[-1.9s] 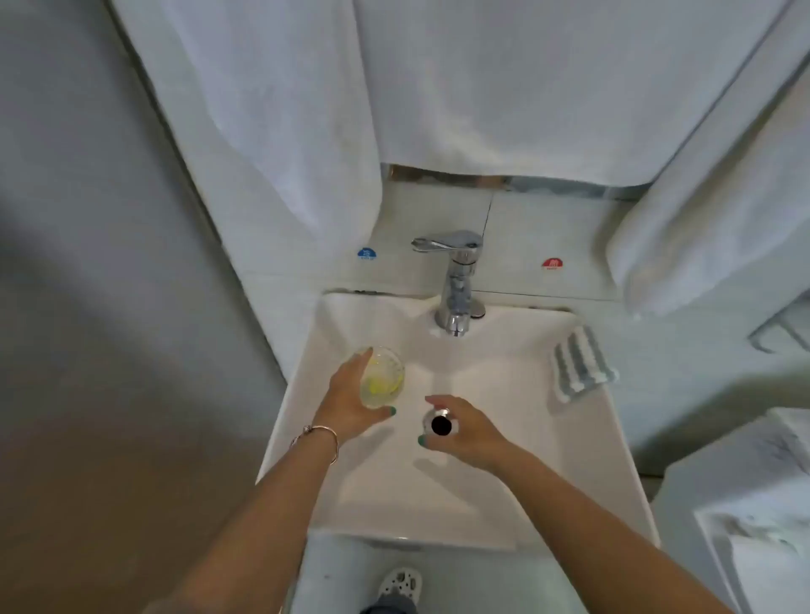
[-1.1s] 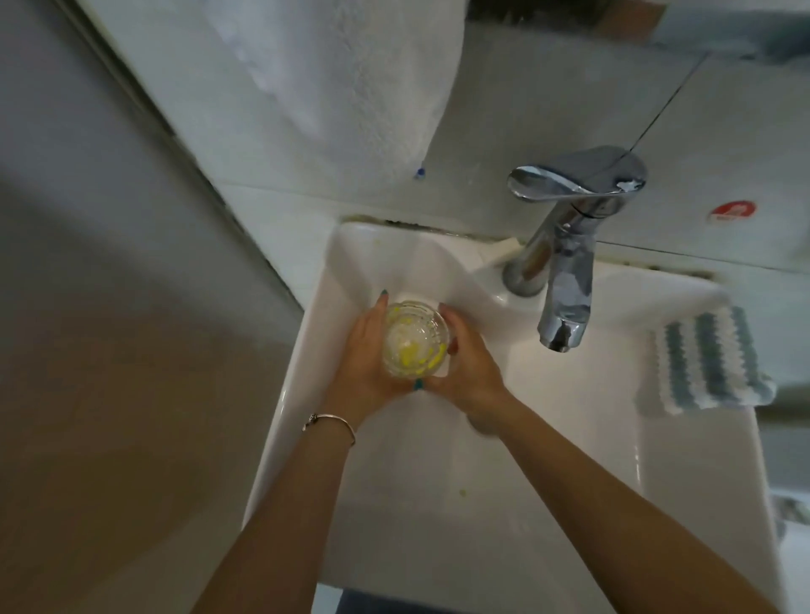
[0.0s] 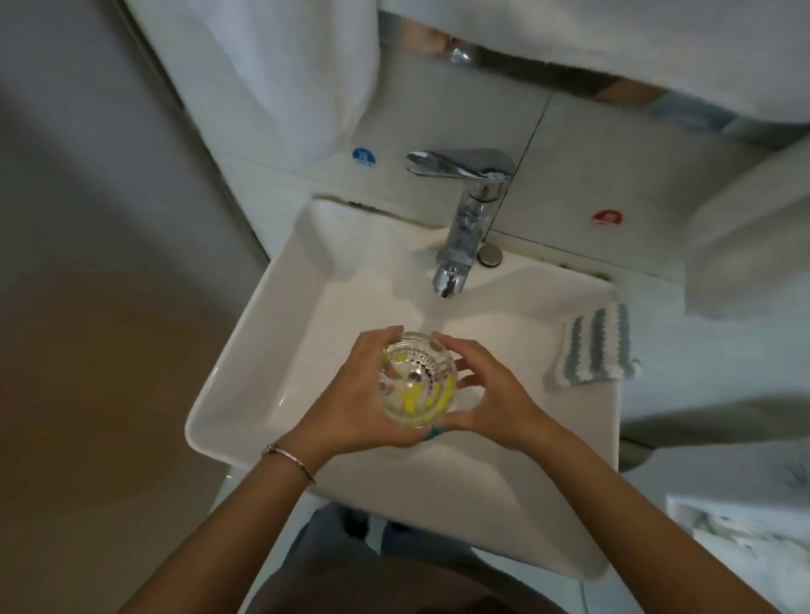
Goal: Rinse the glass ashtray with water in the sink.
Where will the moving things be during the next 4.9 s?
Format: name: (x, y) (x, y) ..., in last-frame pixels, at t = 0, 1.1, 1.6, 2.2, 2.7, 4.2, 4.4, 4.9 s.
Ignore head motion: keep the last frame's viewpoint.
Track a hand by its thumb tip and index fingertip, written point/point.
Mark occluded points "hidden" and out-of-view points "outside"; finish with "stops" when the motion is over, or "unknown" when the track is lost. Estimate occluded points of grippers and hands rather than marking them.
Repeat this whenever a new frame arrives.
clear glass ashtray: (416, 379) (429, 325) (432, 316) (431, 318) (434, 325) (406, 350) (400, 358) (397, 362)
left hand: (433, 438)/(403, 328) (452, 380)/(418, 276) (457, 370)/(420, 271) (458, 368)/(417, 272) (459, 375)/(419, 277) (430, 401)/(378, 305) (405, 379)/(379, 320) (394, 381)/(375, 332)
right hand: (428, 427)/(432, 337) (420, 182)/(411, 145) (426, 184)/(420, 141) (431, 178)/(426, 134) (432, 176)/(429, 133) (432, 374)/(428, 322) (433, 379)/(416, 333) (433, 364)/(424, 338)

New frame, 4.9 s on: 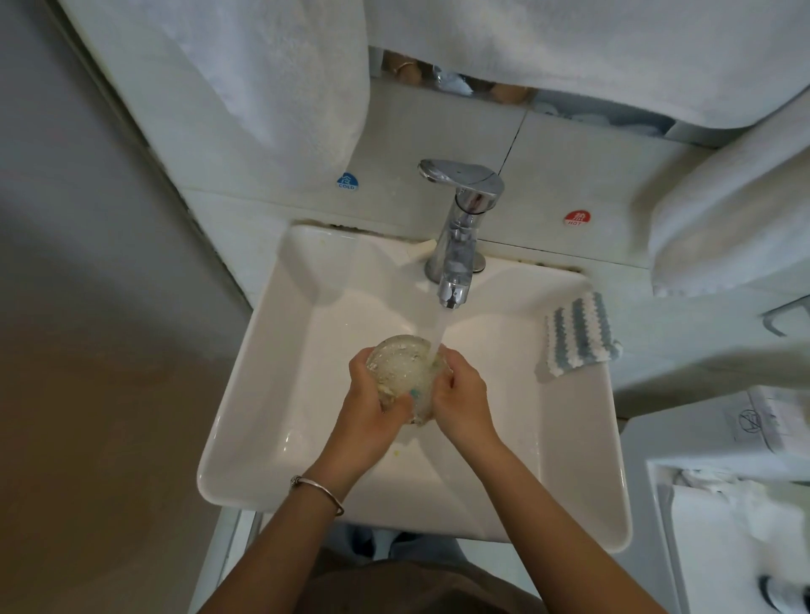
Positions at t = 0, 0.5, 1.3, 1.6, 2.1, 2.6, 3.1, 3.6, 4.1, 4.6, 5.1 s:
clear glass ashtray: (408, 376) (410, 383) (433, 375) (431, 378) (423, 384) (414, 379) (413, 387) (413, 392) (415, 385) (433, 377) (436, 381)
left hand: (408, 395)/(382, 351) (386, 389)/(389, 342) (422, 376)/(418, 344) (416, 377)/(413, 350) (402, 385)/(400, 348) (382, 383)/(388, 345) (383, 393)/(390, 352) (390, 387)/(394, 352) (383, 384)/(396, 346) (418, 357)/(413, 377) (410, 365)/(415, 379)
right hand: (440, 373)/(426, 349) (436, 359)/(429, 362) (448, 375)/(448, 362) (437, 394)/(445, 364) (431, 390)/(432, 364) (447, 364)/(436, 352) (444, 361)/(435, 364) (426, 355)/(436, 370) (438, 355)/(425, 362) (456, 372)/(437, 353) (458, 379)/(443, 362)

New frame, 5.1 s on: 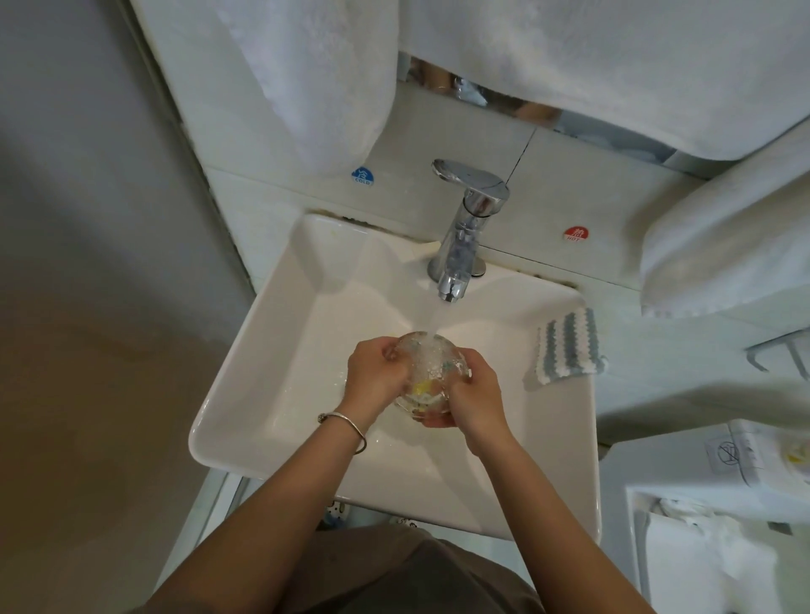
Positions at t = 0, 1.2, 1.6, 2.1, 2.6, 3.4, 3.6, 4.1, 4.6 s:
clear glass ashtray: (428, 373) (431, 348) (425, 351) (415, 362) (419, 365) (403, 362) (410, 357) (428, 358) (440, 362)
left hand: (404, 355)/(408, 369) (425, 377)/(417, 347) (407, 371)/(400, 344) (381, 345)/(393, 380) (391, 364)/(394, 355) (376, 351)/(382, 344) (385, 342)/(390, 337) (399, 336)/(412, 330) (408, 337)/(419, 334)
right hand: (449, 373)/(436, 356) (441, 370)/(455, 338) (429, 370)/(446, 342) (437, 379)/(433, 369) (431, 381)/(431, 366) (435, 354)/(424, 353) (434, 332)/(426, 339) (445, 342)/(444, 335) (466, 353)/(459, 356)

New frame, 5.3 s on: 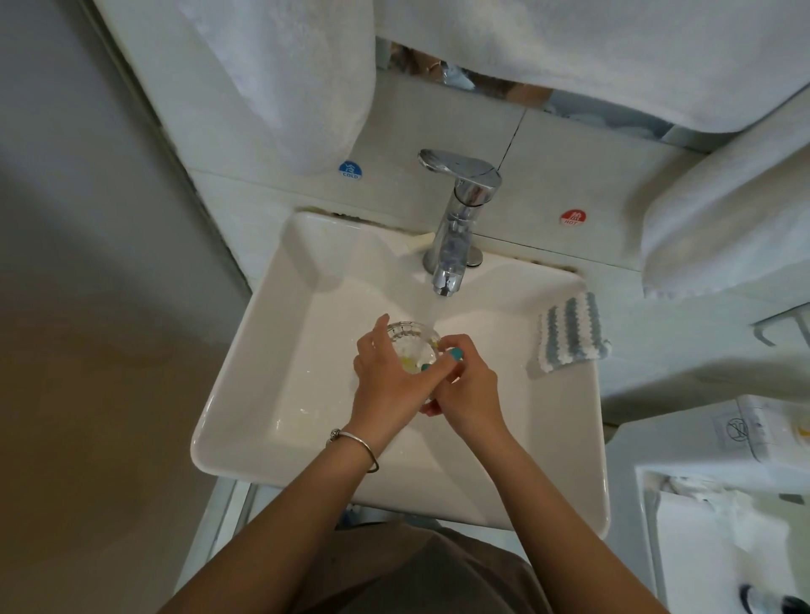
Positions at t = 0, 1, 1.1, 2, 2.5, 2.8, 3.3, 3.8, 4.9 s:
clear glass ashtray: (413, 356) (401, 348) (407, 344) (415, 348) (408, 350) (411, 350) (403, 352) (406, 349) (443, 350)
left hand: (452, 353)/(385, 311) (425, 341)/(383, 315) (433, 351)/(390, 317) (435, 386)/(403, 314) (423, 388)/(402, 315) (421, 391)/(405, 316) (403, 390)/(394, 317) (401, 381)/(386, 322) (423, 355)/(429, 332)
right hand: (429, 368)/(434, 348) (420, 365)/(411, 354) (417, 366)/(406, 359) (426, 366)/(440, 328) (434, 332)/(437, 327) (439, 328)/(441, 336) (427, 346)/(427, 333) (433, 363)/(431, 340) (466, 346)/(441, 341)

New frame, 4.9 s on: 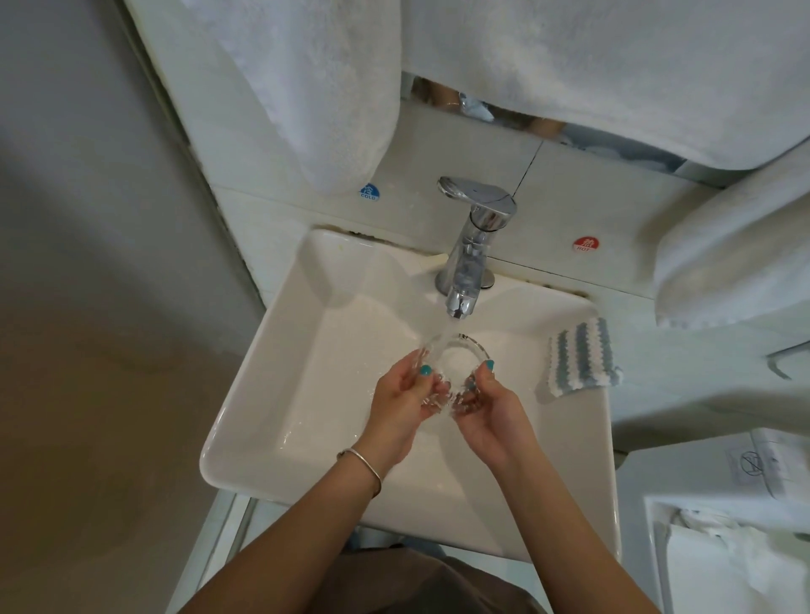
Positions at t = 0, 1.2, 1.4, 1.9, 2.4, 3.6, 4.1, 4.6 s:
clear glass ashtray: (453, 371) (463, 373) (446, 375) (449, 383) (434, 376) (450, 369) (444, 371) (430, 368)
left hand: (433, 375)/(439, 352) (435, 360)/(443, 349) (423, 350)/(430, 343) (435, 367)/(438, 366) (420, 369)/(438, 353) (437, 359)/(432, 336) (457, 370)/(429, 337) (436, 358)/(418, 343)
right hand: (476, 368)/(451, 361) (479, 373)/(459, 374) (457, 375)/(455, 363) (457, 392)/(456, 358) (435, 384)/(450, 352) (439, 390)/(460, 377) (434, 398)/(466, 395) (431, 367)/(435, 367)

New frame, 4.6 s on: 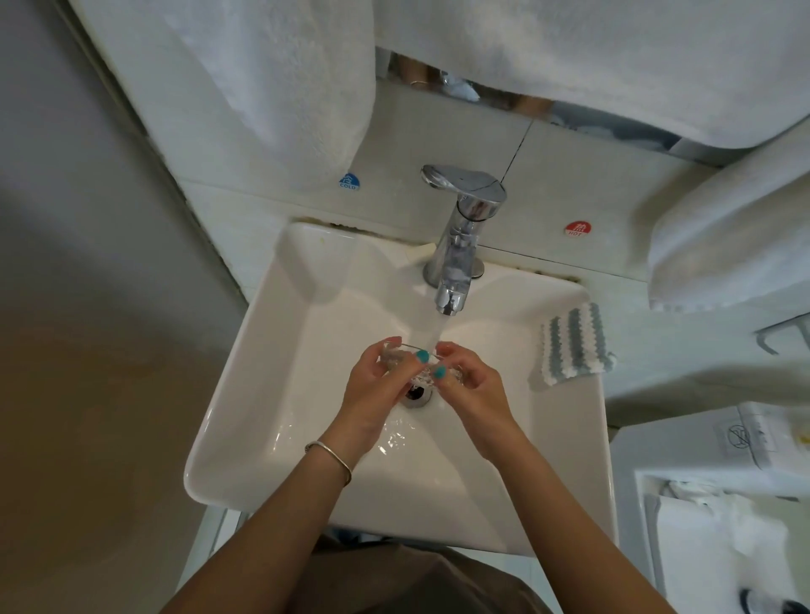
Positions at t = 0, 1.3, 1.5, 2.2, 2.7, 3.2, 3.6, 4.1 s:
clear glass ashtray: (421, 366) (440, 370) (446, 374) (440, 372) stops
left hand: (427, 356)/(408, 339) (403, 353)/(415, 340) (415, 358)/(425, 340) (416, 389)/(420, 347) (411, 369)/(404, 357) (418, 373)/(406, 359) (406, 390)/(418, 372) (412, 392)/(422, 368)
right hand: (422, 366)/(426, 365) (405, 420)/(465, 350) (411, 423)/(471, 354) stops

